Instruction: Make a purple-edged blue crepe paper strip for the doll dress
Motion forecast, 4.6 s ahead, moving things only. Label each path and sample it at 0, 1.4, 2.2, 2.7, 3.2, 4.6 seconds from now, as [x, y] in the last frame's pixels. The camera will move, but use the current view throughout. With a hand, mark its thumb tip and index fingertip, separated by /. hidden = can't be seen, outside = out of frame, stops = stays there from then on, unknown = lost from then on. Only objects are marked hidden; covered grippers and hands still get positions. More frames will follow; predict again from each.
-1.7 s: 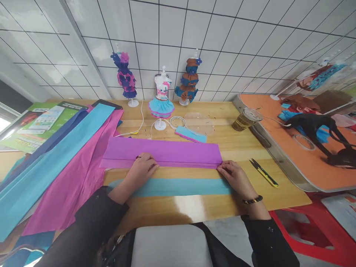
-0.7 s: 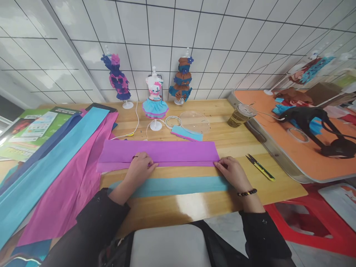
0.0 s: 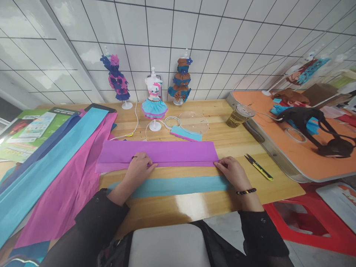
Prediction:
left hand: [156, 164]/[151, 167] [156, 165]/[150, 166] [164, 172]/[170, 169] stops
right hand: [216, 163]/[220, 168] [215, 164]/[222, 170] [213, 170]/[206, 166] [203, 174]/[195, 167] [180, 178]/[178, 167] [218, 167]/[216, 160]

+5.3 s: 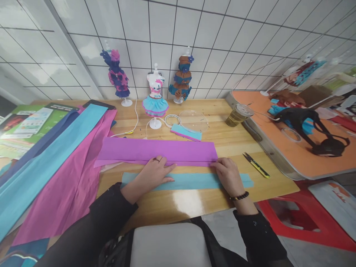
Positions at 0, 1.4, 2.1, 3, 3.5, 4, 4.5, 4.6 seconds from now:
right hand: [216, 166]/[211, 165] [185, 186]/[185, 168] [190, 186]/[188, 169] [201, 182]/[201, 168] [216, 175]/[214, 163] [223, 164]/[221, 158] [219, 164]/[218, 158] [219, 165]/[218, 158]

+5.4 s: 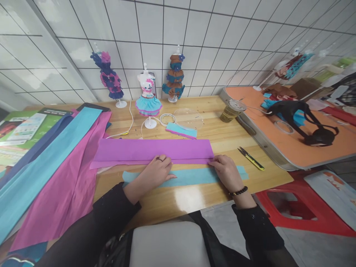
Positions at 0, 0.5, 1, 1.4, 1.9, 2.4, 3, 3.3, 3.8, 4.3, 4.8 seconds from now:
folded purple crepe paper strip: [153, 152] [153, 152] [153, 152] [153, 151] [153, 152] [153, 152] [153, 152] [153, 152] [153, 152] [154, 152] [165, 151]
right hand: [213, 164]/[209, 164] [213, 171]/[208, 165] [210, 173]/[201, 163] [222, 174]/[213, 163] [222, 172]/[216, 163] [179, 180]/[177, 167] [189, 183]/[188, 165] [196, 180]/[197, 164] [216, 159]/[216, 155] [208, 150]/[212, 157] [218, 147]/[219, 150]

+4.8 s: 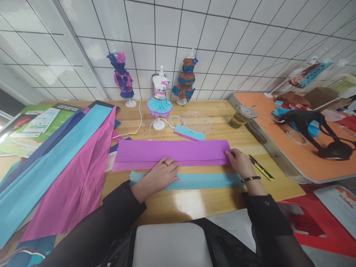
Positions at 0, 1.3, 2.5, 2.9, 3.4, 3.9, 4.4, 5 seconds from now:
left hand: [179, 179]/[180, 169] [149, 164]/[147, 168] [131, 165]/[122, 172] [128, 165]/[118, 172] [128, 166]/[118, 170] [126, 168]/[136, 168] [131, 176]/[138, 175] [160, 183]/[154, 165]
right hand: [226, 153]/[228, 156] [190, 163]/[191, 165] [189, 163]/[191, 165] [189, 163]/[191, 165] [189, 163]/[191, 163] [187, 169]/[183, 165] [186, 171]/[182, 166] [181, 176]/[172, 165]

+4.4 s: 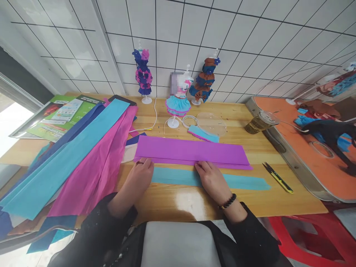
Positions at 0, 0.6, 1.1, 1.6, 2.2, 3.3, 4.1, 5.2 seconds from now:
left hand: [146, 170]/[152, 169] [174, 179]/[168, 162] [173, 180]/[168, 162] [174, 179]/[168, 162] [173, 179]/[168, 161] [152, 174]/[144, 163] stops
right hand: [200, 172]/[195, 166] [195, 175]/[185, 164] [181, 175]/[175, 163] [205, 175]/[197, 163] [214, 177]/[207, 164] [179, 182]/[180, 167] [157, 186]/[158, 167] [203, 182]/[204, 167]

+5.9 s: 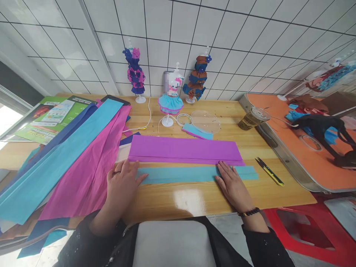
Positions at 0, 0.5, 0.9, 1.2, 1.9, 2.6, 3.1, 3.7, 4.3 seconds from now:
right hand: [216, 178]/[216, 165] [233, 174]/[235, 164] [234, 174]/[234, 166] [230, 169]/[232, 161] [181, 179]/[178, 164] [195, 180]/[193, 165] [217, 177]/[216, 164] [243, 171]/[244, 162] [226, 176]/[225, 165]

